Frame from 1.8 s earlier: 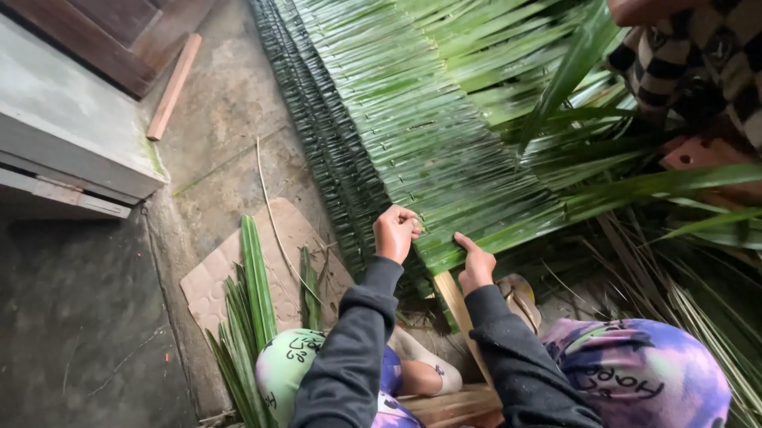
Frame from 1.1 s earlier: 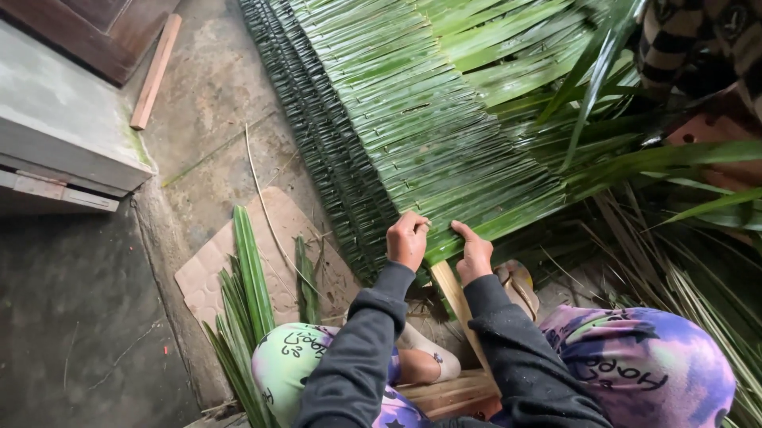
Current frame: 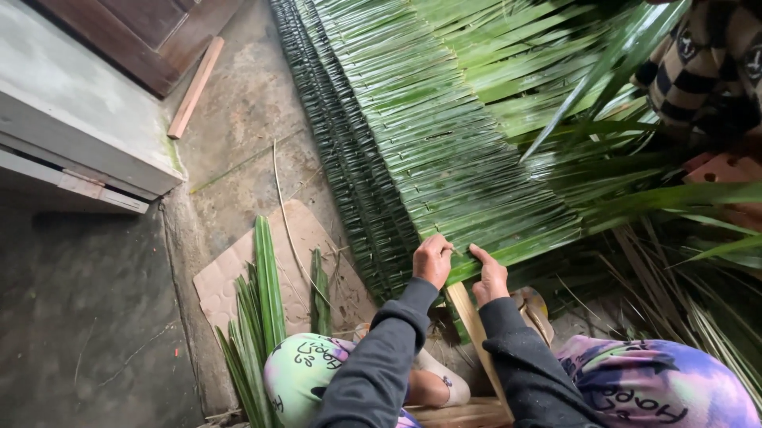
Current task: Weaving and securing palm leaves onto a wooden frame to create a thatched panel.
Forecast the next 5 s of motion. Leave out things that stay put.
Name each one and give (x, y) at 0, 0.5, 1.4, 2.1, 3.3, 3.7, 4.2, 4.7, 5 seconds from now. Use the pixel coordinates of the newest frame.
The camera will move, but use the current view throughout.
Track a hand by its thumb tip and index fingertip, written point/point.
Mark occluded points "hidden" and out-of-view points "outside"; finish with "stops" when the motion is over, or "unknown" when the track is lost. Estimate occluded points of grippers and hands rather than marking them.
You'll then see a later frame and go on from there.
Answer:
palm thatch panel on wooden slat: (445, 147) (447, 149) (446, 148) (445, 148) (440, 155) (441, 158) (442, 162) (448, 158) (448, 154)
left hand: (451, 247)/(451, 248) (454, 245)/(452, 245) (450, 245)/(445, 239) (454, 278)/(455, 275) (444, 266)/(451, 262) (444, 264)/(452, 259) (447, 263)/(453, 257) (451, 252)/(444, 251) (452, 240)/(451, 246)
right hand: (466, 240)/(484, 252) (471, 238)/(482, 247) (468, 231)/(483, 243) (467, 227)/(482, 237) (461, 224)/(479, 239) (464, 226)/(482, 239) (466, 230)/(480, 240) (471, 227)/(486, 238) (476, 230)/(490, 238)

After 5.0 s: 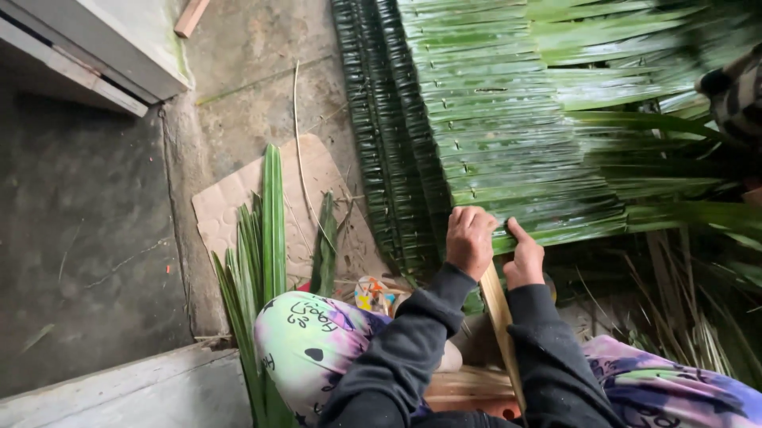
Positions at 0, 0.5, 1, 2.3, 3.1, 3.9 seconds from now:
palm thatch panel on wooden slat: (502, 128) (502, 136) (497, 135) (507, 112) stops
thin pale binding strip: (298, 155) (298, 155) (298, 155) (380, 196) (499, 268) (585, 406)
left hand: (499, 219)/(495, 225) (524, 254)/(521, 261) (533, 272)/(529, 261) (396, 209)/(385, 202) (494, 241)/(499, 244) (523, 238)/(526, 235)
right hand: (512, 214)/(520, 226) (501, 234)/(508, 229) (504, 226)/(512, 218) (563, 239)/(558, 255) outside outside

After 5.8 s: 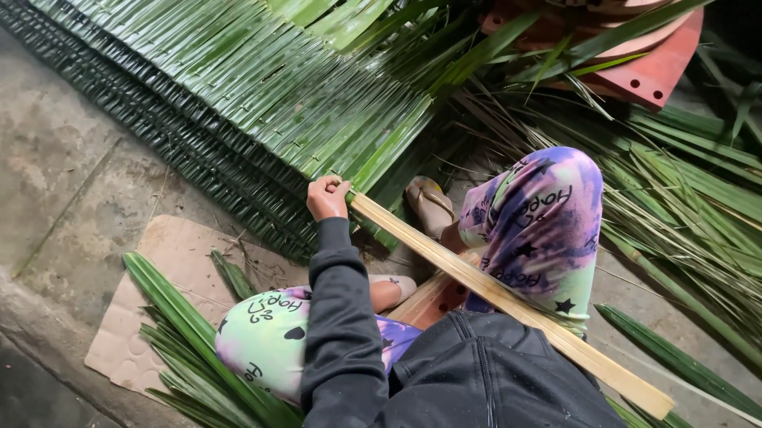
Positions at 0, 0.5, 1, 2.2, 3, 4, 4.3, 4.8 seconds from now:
thin pale binding strip: (524, 303) (539, 315) (560, 337) (202, 225) (171, 185) stops
left hand: (350, 185)/(340, 181) (347, 183)/(339, 180) (313, 177)/(310, 175) (225, 252)/(248, 250) (290, 239)/(266, 251) (345, 217)/(345, 215) (344, 251)/(342, 248) (347, 252)/(344, 248)

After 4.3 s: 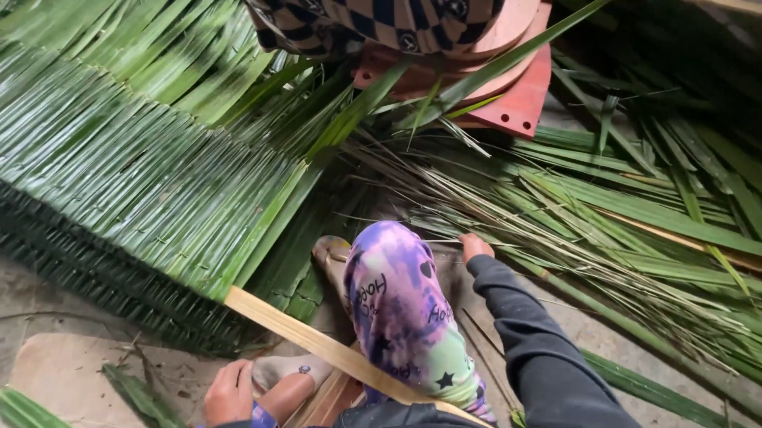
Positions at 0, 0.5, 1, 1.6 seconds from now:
long thin green-and-cream binding strip: hidden (482, 290) (478, 278) (424, 210)
left hand: (249, 368)/(248, 363) (255, 365)/(252, 360) (266, 361)/(265, 355) (240, 365)/(237, 358)
right hand: (466, 247)/(460, 238) (466, 249)/(467, 250) (468, 211)/(463, 208) (436, 222)/(427, 223)

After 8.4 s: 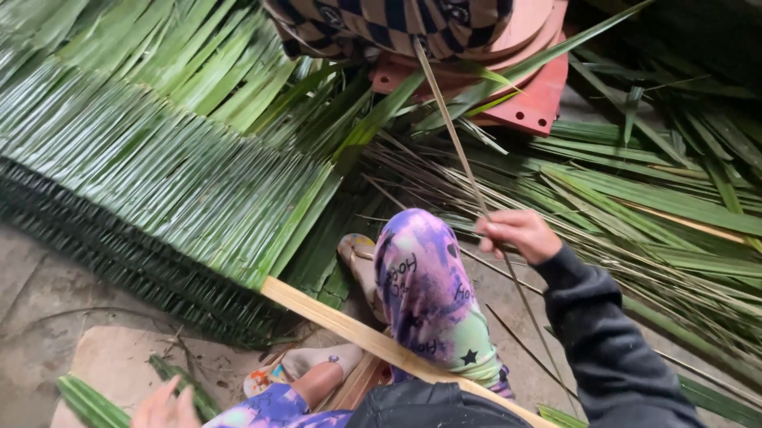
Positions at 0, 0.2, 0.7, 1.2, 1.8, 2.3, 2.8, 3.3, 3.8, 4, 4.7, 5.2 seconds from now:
long thin green-and-cream binding strip: (491, 228) (383, 182) (112, 280) (70, 341) (234, 304) (136, 329) (255, 307) (202, 330) (187, 345) (217, 333) (221, 340) (228, 331)
left hand: (198, 385)/(186, 373) (341, 367)/(319, 314) (161, 274)/(177, 273) outside (266, 304)/(272, 315) (87, 329)/(96, 332) (200, 326)/(228, 323) (220, 329)/(225, 331) (166, 345)/(178, 345) (206, 335)/(218, 331) (286, 326)/(289, 334) (299, 325)/(311, 330)
right hand: (488, 229)/(477, 230) (392, 210)/(376, 206) (304, 279)/(290, 303) (399, 320)/(385, 319) (306, 317)/(304, 326) (377, 327)/(366, 328) (351, 319)/(341, 329) (354, 328)/(345, 337) (355, 327)/(348, 340) (354, 323)/(347, 335) (352, 309)/(345, 327) (360, 316)/(366, 327)

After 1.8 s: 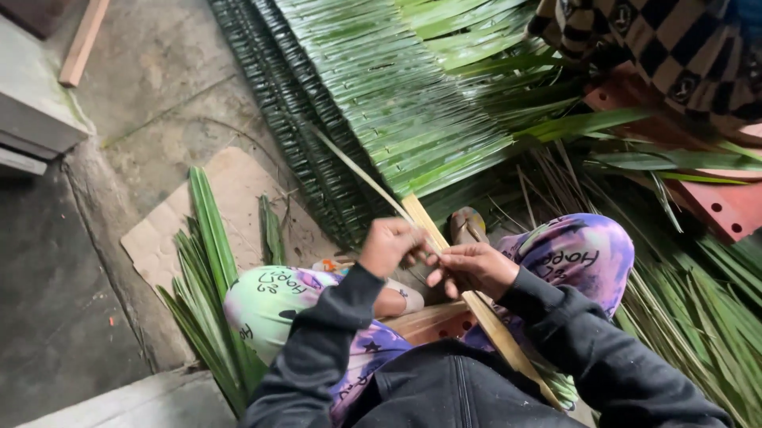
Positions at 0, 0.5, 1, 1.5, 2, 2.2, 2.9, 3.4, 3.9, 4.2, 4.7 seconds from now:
long thin green-and-cream binding strip: (399, 208) (321, 175) (403, 222) (366, 209) (354, 213) (375, 220) (369, 227) (368, 225) (363, 232) (340, 231) (347, 234)
left hand: (423, 226)/(419, 237) (286, 150)/(288, 157) (359, 206)/(370, 218) (382, 219)/(384, 223) (344, 202)/(349, 208) (374, 216)/(380, 219) (428, 254)/(425, 262) (432, 261)/(436, 272) (443, 278)/(447, 281) (410, 259)/(418, 264) (411, 262)/(420, 267)
right hand: (447, 259)/(438, 264) (496, 311)/(478, 304) (476, 288)/(459, 289) (479, 297)/(461, 298) (483, 297)/(466, 302) (481, 293)/(465, 297) (486, 281)/(464, 290) (479, 291)/(475, 304) (477, 280)/(475, 296) (470, 289)/(461, 303) (459, 292)/(453, 296)

